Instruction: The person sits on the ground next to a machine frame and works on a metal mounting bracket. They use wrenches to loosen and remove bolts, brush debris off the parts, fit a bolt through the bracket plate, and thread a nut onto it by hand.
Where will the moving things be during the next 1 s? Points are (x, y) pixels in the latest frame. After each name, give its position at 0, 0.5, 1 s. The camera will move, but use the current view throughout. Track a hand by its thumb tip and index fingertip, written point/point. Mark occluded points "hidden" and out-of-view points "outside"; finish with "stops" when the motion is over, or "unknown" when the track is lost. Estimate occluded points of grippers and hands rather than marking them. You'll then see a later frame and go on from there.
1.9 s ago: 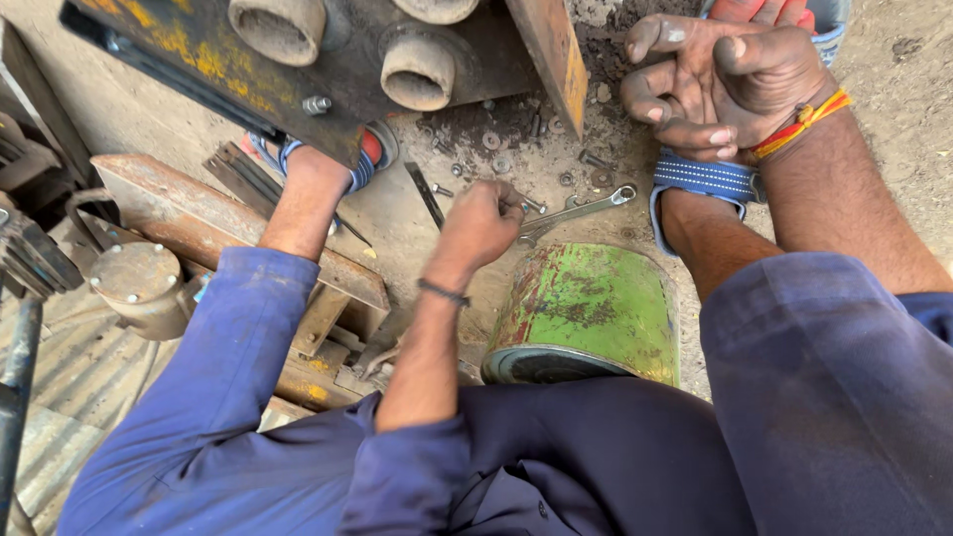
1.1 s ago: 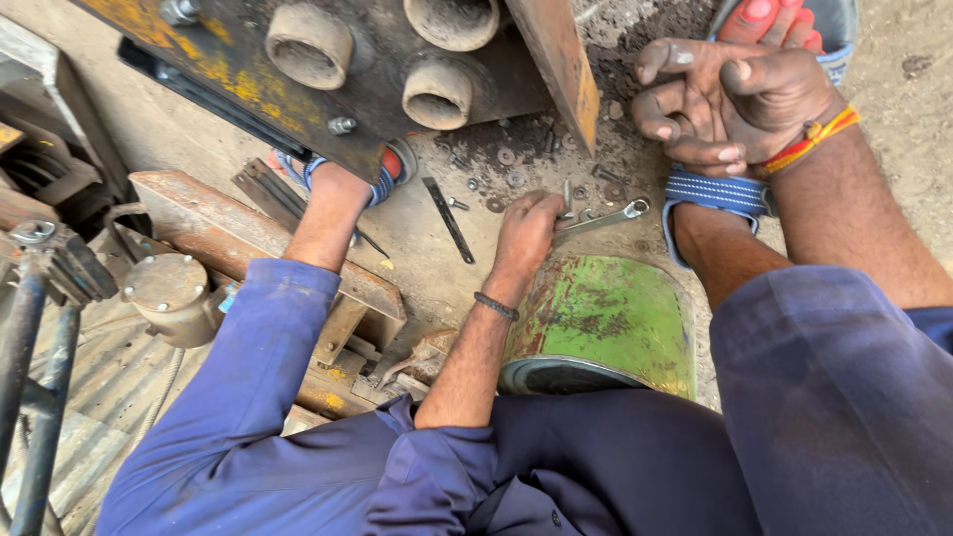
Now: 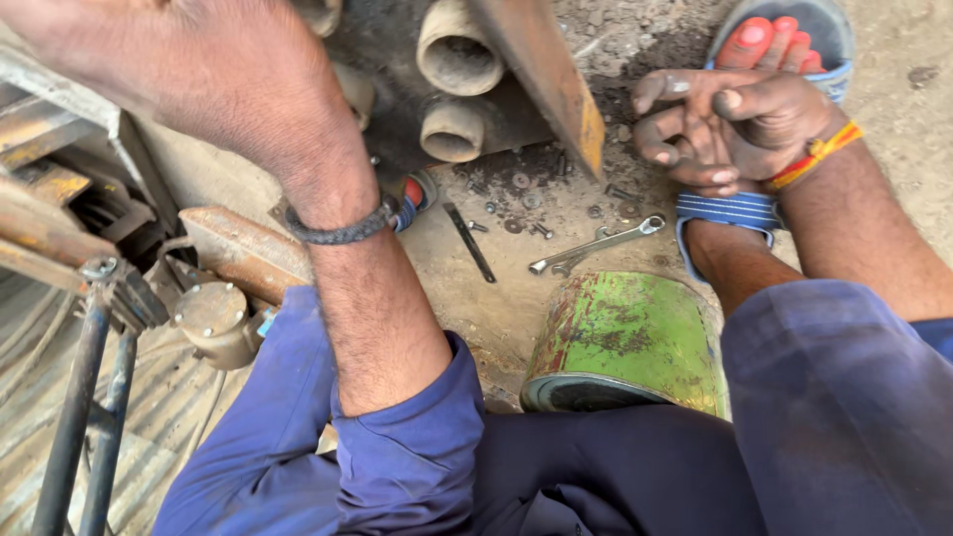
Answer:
left hand: outside (124, 38)/(90, 52) outside

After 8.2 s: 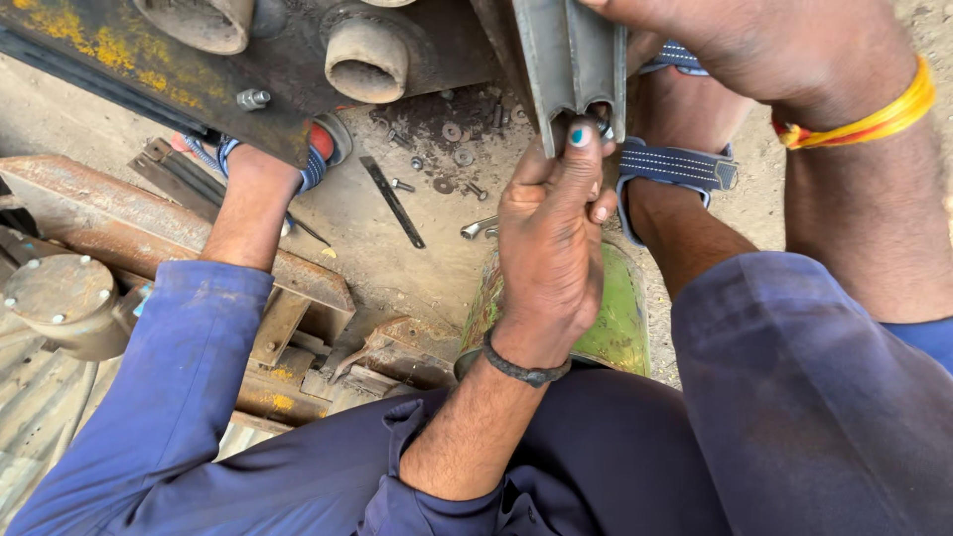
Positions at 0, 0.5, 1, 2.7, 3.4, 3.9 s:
left hand: (579, 135)/(596, 125) (562, 138)/(580, 141) (562, 127)/(577, 127) unknown

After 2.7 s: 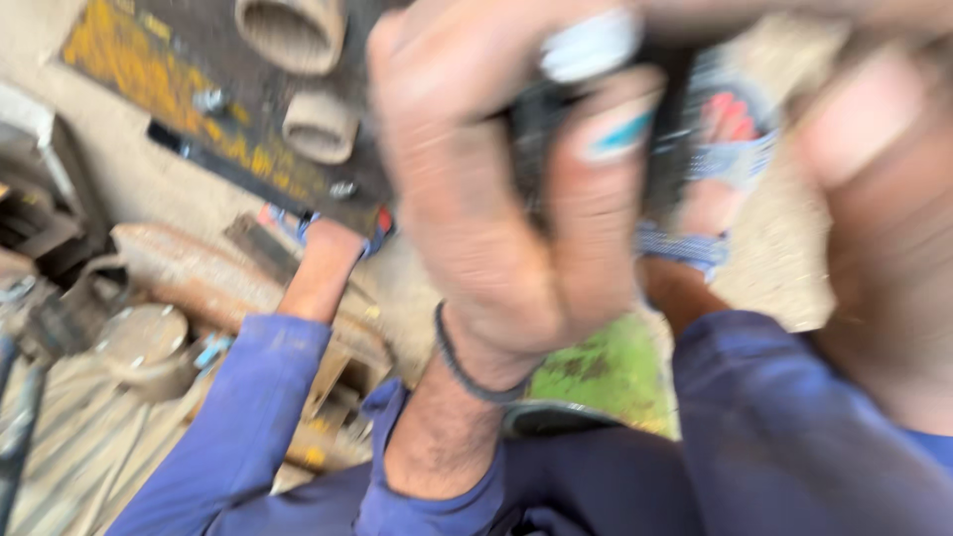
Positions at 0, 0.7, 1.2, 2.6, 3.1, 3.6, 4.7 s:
grooved metal channel bracket: (664, 127) (598, 31) (595, 23) outside (652, 29) (556, 56) (599, 11)
left hand: (661, 24)/outside (447, 139)/(356, 108) (647, 132)/outside (751, 44)/outside unknown
right hand: (660, 261)/outside (611, 130)/outside (625, 103)/outside (684, 122)/outside outside (780, 38)/outside (588, 147)/(625, 29)

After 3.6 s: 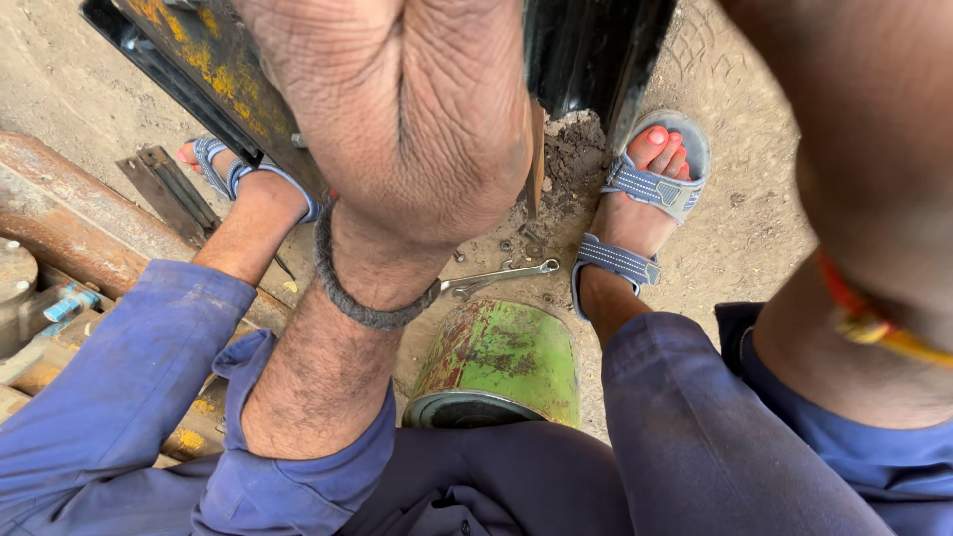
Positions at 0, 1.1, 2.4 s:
grooved metal channel bracket: (593, 52) (636, 24) (582, 69)
left hand: outside outside (486, 48)/(462, 36)
right hand: (767, 87)/outside (593, 143)/(645, 48) (581, 179)/(660, 37)

